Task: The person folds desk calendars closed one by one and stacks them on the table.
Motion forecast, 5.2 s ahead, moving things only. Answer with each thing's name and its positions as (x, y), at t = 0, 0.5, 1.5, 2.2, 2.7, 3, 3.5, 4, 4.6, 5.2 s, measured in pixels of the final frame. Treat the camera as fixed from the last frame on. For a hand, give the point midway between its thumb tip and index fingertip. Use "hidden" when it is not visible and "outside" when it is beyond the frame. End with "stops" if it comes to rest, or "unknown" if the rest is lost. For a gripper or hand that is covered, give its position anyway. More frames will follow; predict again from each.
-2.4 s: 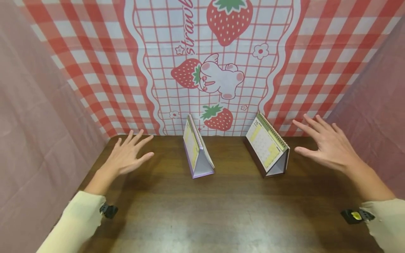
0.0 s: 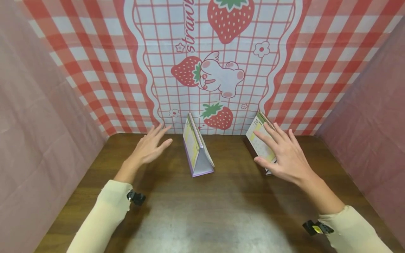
left hand: (176, 133) (180, 132) (186, 127) (191, 123) (193, 122) (194, 121) (194, 118) (196, 117) (201, 120) (201, 120)
right hand: (256, 145) (248, 149) (235, 151) (229, 151) (224, 153) (222, 152) (217, 157) (215, 158) stops

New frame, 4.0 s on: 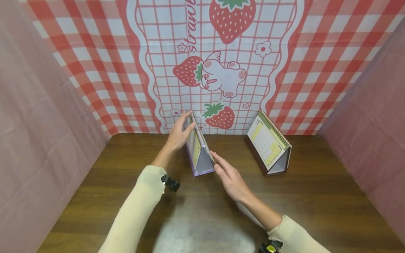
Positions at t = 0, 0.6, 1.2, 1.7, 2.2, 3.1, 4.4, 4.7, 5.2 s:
right hand: (216, 158) (215, 160) (215, 158) (215, 158) (215, 158) (217, 157) (223, 148) (222, 144) (218, 141)

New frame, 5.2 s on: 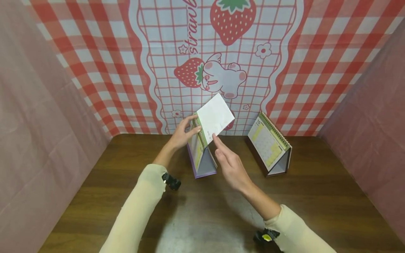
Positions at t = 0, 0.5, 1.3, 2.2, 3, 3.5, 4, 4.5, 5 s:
desk calendar with purple base: (203, 144) (202, 143) (200, 143) (196, 143) (195, 144) (195, 146) (196, 146) (198, 147) (200, 147)
left hand: (202, 121) (200, 120) (190, 105) (178, 102) (164, 111) (165, 118) (176, 123) (183, 127) (187, 129)
right hand: (218, 142) (214, 143) (209, 144) (204, 147) (200, 153) (202, 155) (203, 158) (204, 161) (205, 163)

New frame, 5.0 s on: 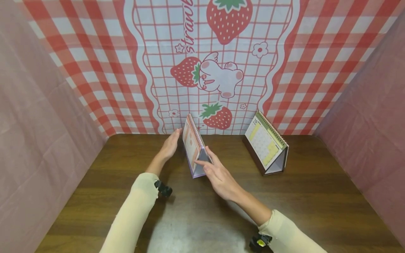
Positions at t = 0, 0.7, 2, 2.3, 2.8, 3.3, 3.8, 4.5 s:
left hand: (184, 128) (184, 124) (185, 115) (189, 114) (193, 118) stops
right hand: (202, 163) (205, 158) (223, 155) (219, 159) stops

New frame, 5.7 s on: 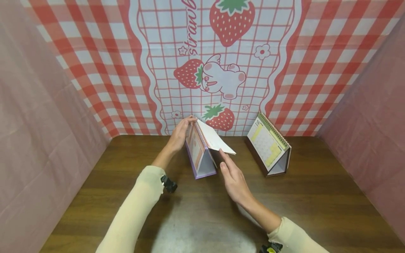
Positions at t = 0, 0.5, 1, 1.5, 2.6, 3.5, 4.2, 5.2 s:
left hand: (196, 120) (196, 119) (196, 120) (197, 120) (192, 111) (188, 105) (182, 104) (162, 104)
right hand: (225, 155) (226, 154) (227, 149) (227, 146) (220, 141) (210, 145) (208, 147) (204, 152)

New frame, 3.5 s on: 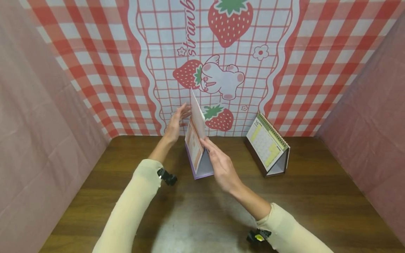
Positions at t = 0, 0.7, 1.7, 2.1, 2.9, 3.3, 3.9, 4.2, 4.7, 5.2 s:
left hand: (187, 105) (181, 104) (162, 105) (159, 110) (160, 121) (168, 126) (176, 131) (177, 132) (179, 130) (181, 123)
right hand: (209, 145) (207, 147) (203, 153) (202, 156) (201, 163) (200, 168) (200, 170) (200, 169) (200, 168) (209, 161)

